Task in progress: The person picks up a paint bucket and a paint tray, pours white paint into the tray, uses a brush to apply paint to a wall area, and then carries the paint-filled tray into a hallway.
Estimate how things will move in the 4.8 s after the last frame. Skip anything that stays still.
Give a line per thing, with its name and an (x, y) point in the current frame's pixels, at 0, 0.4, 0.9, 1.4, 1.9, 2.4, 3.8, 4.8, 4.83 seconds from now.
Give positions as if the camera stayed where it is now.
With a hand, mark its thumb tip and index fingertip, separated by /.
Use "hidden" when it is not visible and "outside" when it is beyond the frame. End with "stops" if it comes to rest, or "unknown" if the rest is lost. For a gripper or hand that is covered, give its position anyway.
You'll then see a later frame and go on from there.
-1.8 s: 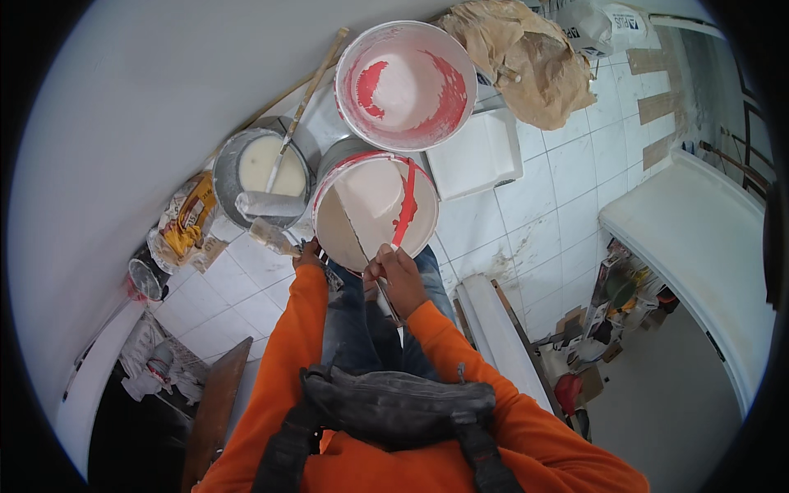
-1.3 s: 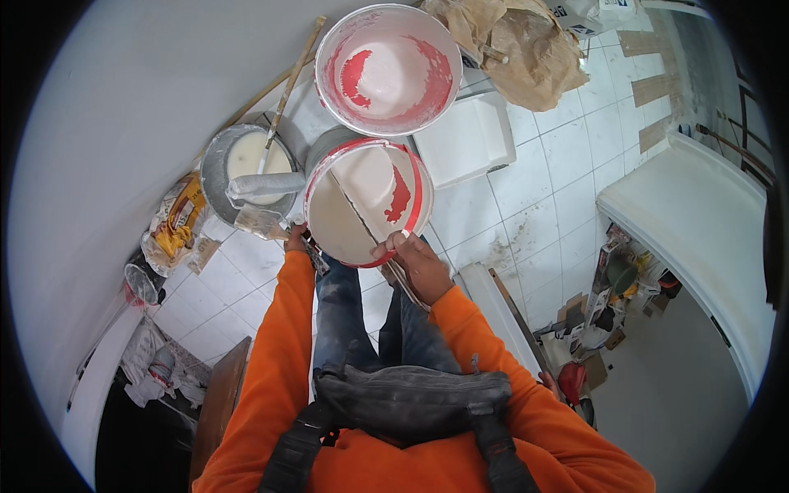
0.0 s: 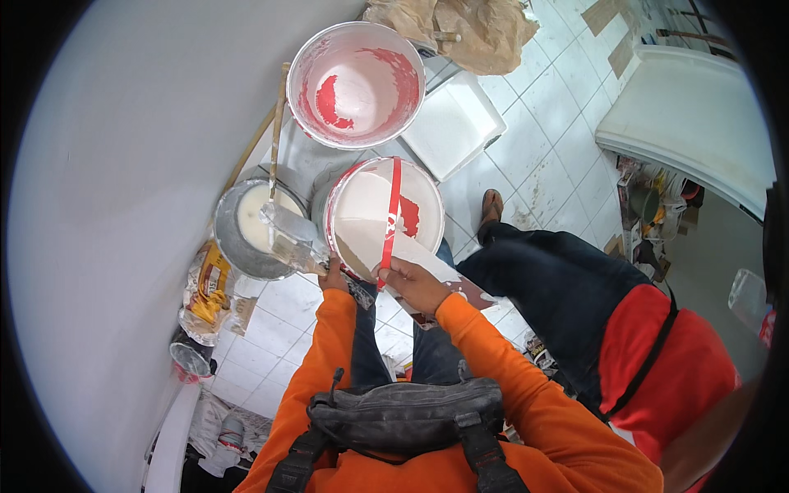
red-rimmed bucket of white paint: (381, 219) (391, 215) (415, 196) (428, 177) (422, 172) (421, 169) (424, 165) (402, 182) (401, 183)
paint-coated red stirring board: (413, 263) (445, 253) (483, 219) (498, 194) (494, 190) stops
white paint roller: (291, 223) (300, 230) (324, 210) (344, 188) (353, 186) (357, 185) (355, 187) (314, 232) (307, 236)
orange-handled paintbrush: (296, 255) (309, 256) (333, 246) (353, 227) (367, 222) (375, 221) (371, 222) (330, 260) (325, 261)
left hand: (333, 254)/(336, 253) (348, 251)/(349, 251) (374, 237)/(378, 245) (395, 221)/(399, 229) (414, 209)/(415, 212) (425, 206)/(425, 206) (420, 205)/(420, 206) (367, 248)/(370, 254) (361, 249)/(363, 254)
right hand: (385, 274)/(378, 277) (406, 259)/(398, 263) (446, 225)/(438, 234) (476, 202)/(467, 212) (460, 200)/(460, 201) (450, 194)/(453, 188) (450, 197)/(445, 182) (454, 195)/(453, 191) (454, 195)/(453, 191)

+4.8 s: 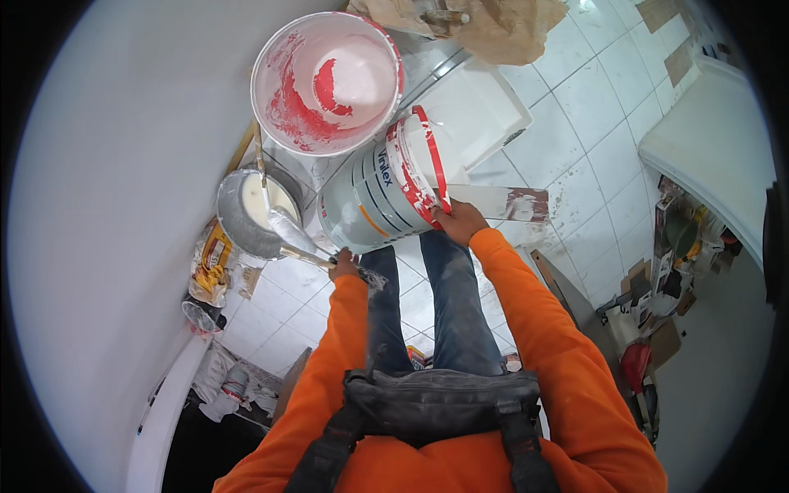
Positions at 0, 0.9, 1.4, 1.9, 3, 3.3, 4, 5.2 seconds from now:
red-rimmed bucket of white paint: (386, 185) (391, 190) (396, 190) (404, 188) (405, 187) (405, 185) (405, 177) (384, 214)
paint-coated red stirring board: (486, 202) (495, 199) (498, 193) (506, 191) (512, 192) (512, 193) (503, 189) (405, 263)
white paint roller: (290, 230) (286, 200) (284, 201) (286, 206) (295, 206) (293, 204) (304, 198) (305, 203)
orange-handled paintbrush: (304, 256) (295, 227) (286, 228) (286, 232) (295, 230) stops
left hand: (342, 247)/(345, 252) (328, 232)/(328, 235) (323, 239)/(321, 242) (325, 241)/(323, 242) (331, 238)/(331, 243) (330, 234)/(330, 238) (334, 227)/(338, 223) (326, 243)/(332, 241)
right hand: (436, 210)/(441, 201) (432, 203)/(442, 200) (437, 192)/(444, 183) (445, 185)/(449, 181) (447, 179)/(456, 188) (446, 179)/(455, 189) (425, 184)/(442, 179) (323, 275)/(331, 289)

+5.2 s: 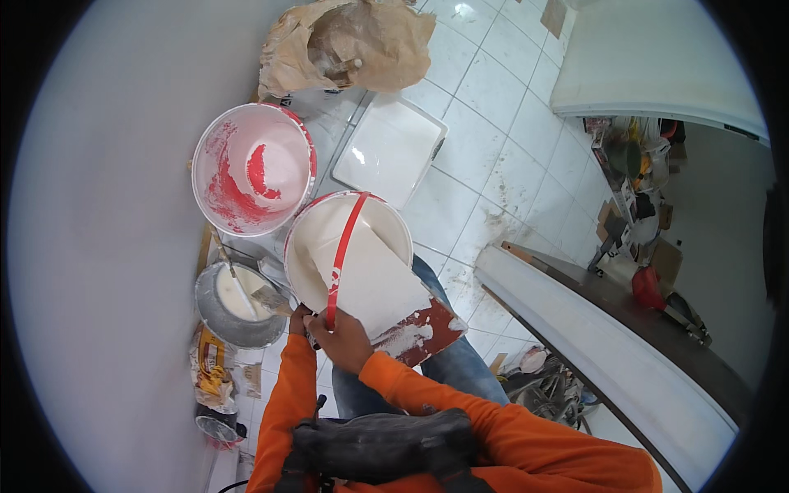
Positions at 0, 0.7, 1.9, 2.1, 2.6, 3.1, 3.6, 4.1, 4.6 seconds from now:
red-rimmed bucket of white paint: (348, 253) (330, 273) (316, 270) stops
paint-coated red stirring board: (385, 291) (368, 309) (374, 312) stops
white paint roller: (276, 276) (276, 322) (427, 225) (401, 243) (282, 341) (318, 320) (306, 341) (326, 262) (400, 165)
orange-handled paintbrush: (274, 301) (277, 343) (477, 252) (573, 183) (354, 226) (419, 271) (369, 226) (445, 219) (502, 166)
left hand: (309, 307)/(313, 303) (308, 347)/(309, 338) (458, 311)/(445, 315) (432, 337)/(420, 337) (357, 402)/(358, 411) (370, 390)/(374, 391) (360, 405)/(366, 406) (389, 366)/(384, 373) (420, 244)/(401, 243)
right hand: (310, 318)/(324, 332) (314, 381)/(317, 356) (476, 278)/(467, 277) (547, 199)/(529, 204) (388, 230)/(386, 229) (440, 274)/(432, 275) (398, 229)/(390, 225) (459, 237)/(459, 238) (487, 180)/(489, 189)

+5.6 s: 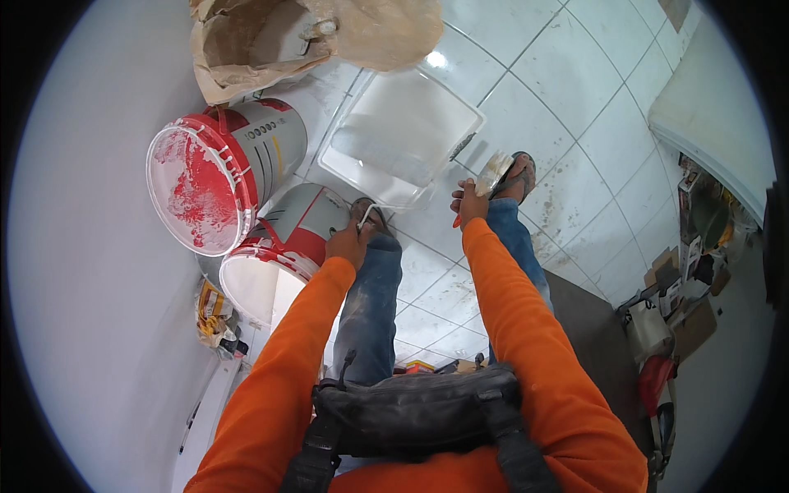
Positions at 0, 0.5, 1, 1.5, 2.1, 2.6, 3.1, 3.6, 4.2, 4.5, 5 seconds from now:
white paint roller: (378, 153) (366, 175) (385, 129) (379, 105) (386, 84) (404, 85) (452, 67) (486, 39) outside hidden hidden
orange-handled paintbrush: (491, 176) (486, 181) (491, 181) (484, 162) (478, 157) (496, 159) (539, 145) (567, 136) (678, 148) hidden hidden
white plastic paint tray: (402, 136) (402, 136) (402, 136) (402, 136) (403, 136) (416, 132) (459, 120) (491, 107) (602, 94) (725, 89) hidden
left hand: (367, 225)/(355, 225) (357, 239)/(348, 240) (358, 206)/(357, 194) (336, 159)/(337, 150) (346, 119)/(340, 117) (362, 121)/(358, 117) (410, 102)/(406, 99) (449, 75)/(444, 73) (554, 28)/(542, 23) unknown
right hand: (469, 180)/(459, 186) (467, 188)/(457, 194) (468, 185)/(456, 191) (465, 163)/(455, 166) (459, 158)/(451, 161) (475, 154)/(470, 152) (518, 142)/(514, 140) (547, 132)/(542, 132) (660, 140)/(650, 140) (754, 149)/(747, 148) unknown

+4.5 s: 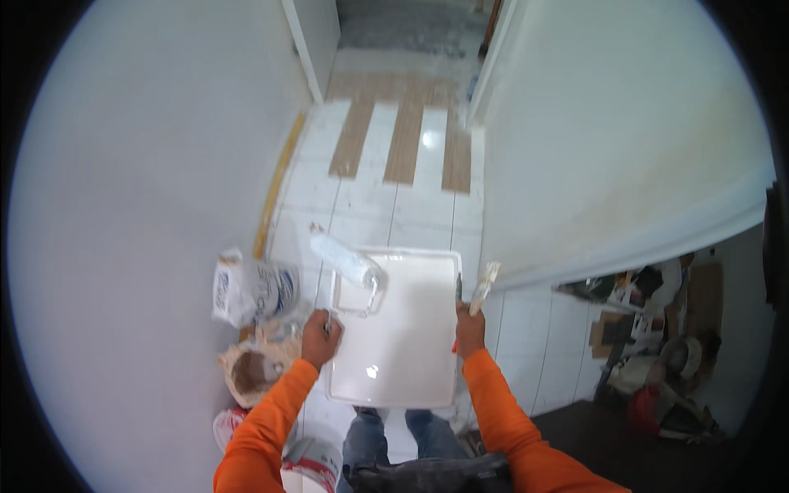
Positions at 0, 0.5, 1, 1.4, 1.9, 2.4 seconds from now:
white paint roller: (346, 261) (357, 75) outside (354, 2) outside outside
orange-handled paintbrush: (485, 287) (500, 132) (469, 25) (455, 42) (469, 26) (543, 23)
white plastic paint tray: (394, 328) (392, 157) (384, 38) (371, 59) (379, 43) (457, 21)
left hand: (334, 324)/(328, 327) (328, 134)/(322, 132) (337, 20)/(335, 20) (328, 40)/(327, 39) (336, 18)/(339, 16) outside
right hand: (460, 305)/(456, 311) (471, 145)/(466, 149) (449, 35)/(448, 38) (434, 53)/(432, 56) (448, 37)/(450, 42) (519, 30)/(523, 40)

